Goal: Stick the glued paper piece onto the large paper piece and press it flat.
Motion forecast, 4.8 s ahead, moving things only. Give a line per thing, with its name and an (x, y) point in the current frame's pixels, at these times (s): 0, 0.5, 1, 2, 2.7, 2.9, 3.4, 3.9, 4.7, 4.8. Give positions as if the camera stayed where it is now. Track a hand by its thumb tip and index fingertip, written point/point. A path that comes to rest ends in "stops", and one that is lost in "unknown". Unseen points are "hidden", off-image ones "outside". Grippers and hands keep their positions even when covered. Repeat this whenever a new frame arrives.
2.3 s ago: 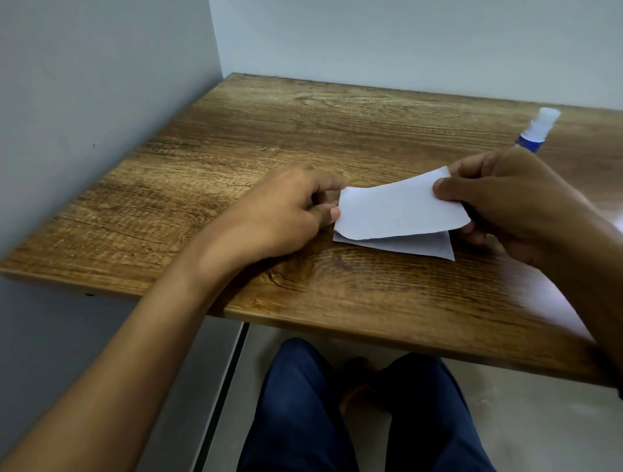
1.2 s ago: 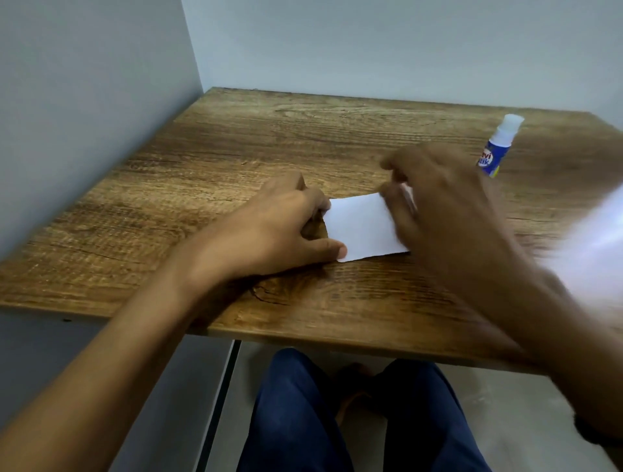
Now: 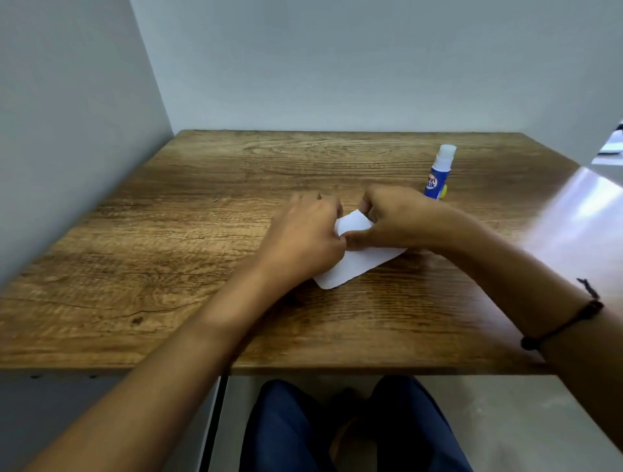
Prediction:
white paper piece with rounded corners: (352, 253) (348, 239) (333, 225) (310, 216) (306, 189) (292, 180) (311, 211) (297, 191) (295, 196) (298, 201)
left hand: (334, 228)/(338, 207) (343, 199)/(344, 195) (336, 178)/(340, 174) (311, 148)/(307, 153) (291, 129)/(290, 148) (267, 126)/(274, 146) (328, 162)/(326, 169) (291, 132)/(293, 145) (271, 147)/(277, 147) (296, 147)/(308, 133)
right hand: (334, 241)/(361, 222) (347, 203)/(345, 196) (336, 172)/(346, 179) (334, 161)/(337, 181) (324, 170)/(332, 182) (328, 172)/(336, 181) (324, 161)/(326, 174) (328, 150)/(326, 176) (330, 167)/(329, 178) (330, 170)/(332, 180)

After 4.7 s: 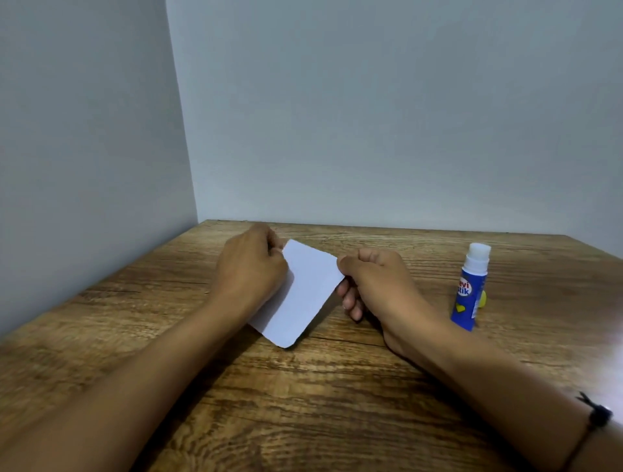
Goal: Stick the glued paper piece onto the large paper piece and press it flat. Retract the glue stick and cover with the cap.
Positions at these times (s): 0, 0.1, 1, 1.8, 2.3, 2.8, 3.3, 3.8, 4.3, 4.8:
white paper piece with rounded corners: (295, 292) (298, 298) (309, 281) (309, 282) (309, 309) (329, 345) (339, 340) stops
blue glue stick: (470, 287) (470, 287) (470, 287) (470, 287) (470, 287) (470, 287) (470, 287) (425, 244) (384, 234) (389, 237)
left hand: (273, 237)/(280, 237) (298, 239)/(313, 225) (294, 229)/(299, 211) (291, 224)/(292, 238) (319, 255)/(313, 257) (355, 304)/(352, 303) (445, 260)/(438, 242) (433, 230)/(431, 243) (386, 220)/(403, 230) (389, 223)/(404, 234)
right hand: (336, 261)/(333, 274) (337, 265)/(336, 277) (336, 258)/(341, 273) (337, 249)/(338, 270) (349, 291)/(326, 264) (370, 316)/(361, 311) (564, 224)/(546, 237) (440, 247)/(419, 260) (367, 279)/(379, 277) (370, 277)/(368, 277)

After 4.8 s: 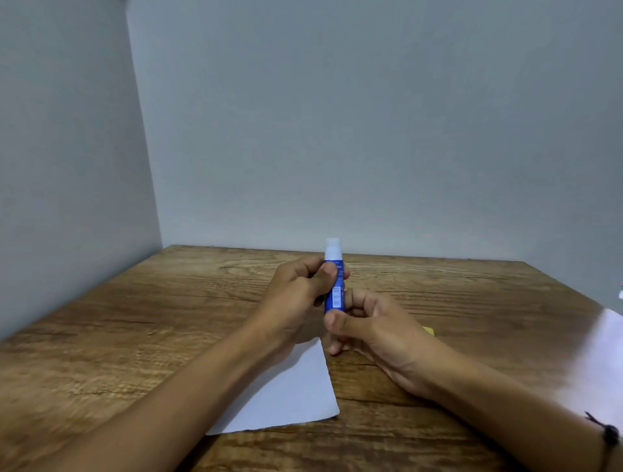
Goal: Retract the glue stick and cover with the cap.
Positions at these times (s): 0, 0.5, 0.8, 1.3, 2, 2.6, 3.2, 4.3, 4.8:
right hand: (316, 320)/(316, 317) (315, 320)/(313, 313) (326, 323)/(317, 316) (325, 312)/(316, 317) (323, 311)/(313, 313) (326, 320)/(312, 315) (326, 312)/(306, 315) (329, 317)/(308, 311) (317, 325)/(310, 311)

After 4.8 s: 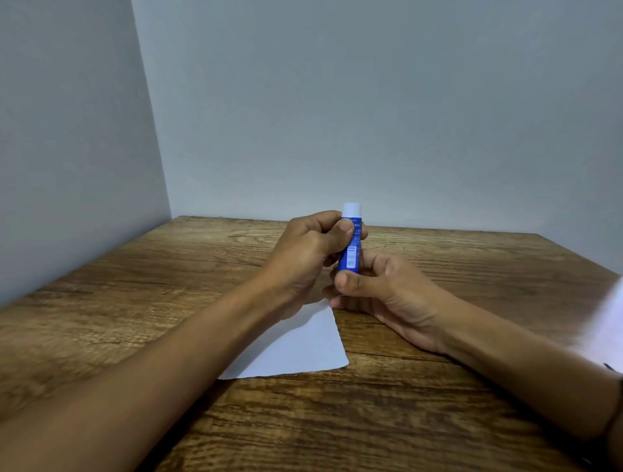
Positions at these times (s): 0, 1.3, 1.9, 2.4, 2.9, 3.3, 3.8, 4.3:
yellow glue stick cap: hidden hidden (430, 300) (411, 264) (386, 220) (373, 231) (378, 240) (389, 219)
left hand: (355, 220)/(367, 237) (347, 220)/(360, 238) (354, 219)/(367, 233) (358, 229)/(369, 241) (362, 227)/(375, 235) (368, 237)/(384, 246) (372, 245)/(378, 256) (376, 235)/(390, 251)
right hand: (328, 280)/(321, 270) (338, 270)/(318, 272) (372, 240)/(369, 246) (407, 287)/(393, 288) (383, 227)/(370, 206) (375, 235)/(362, 216) (380, 248)/(368, 230) (374, 219)/(374, 222)

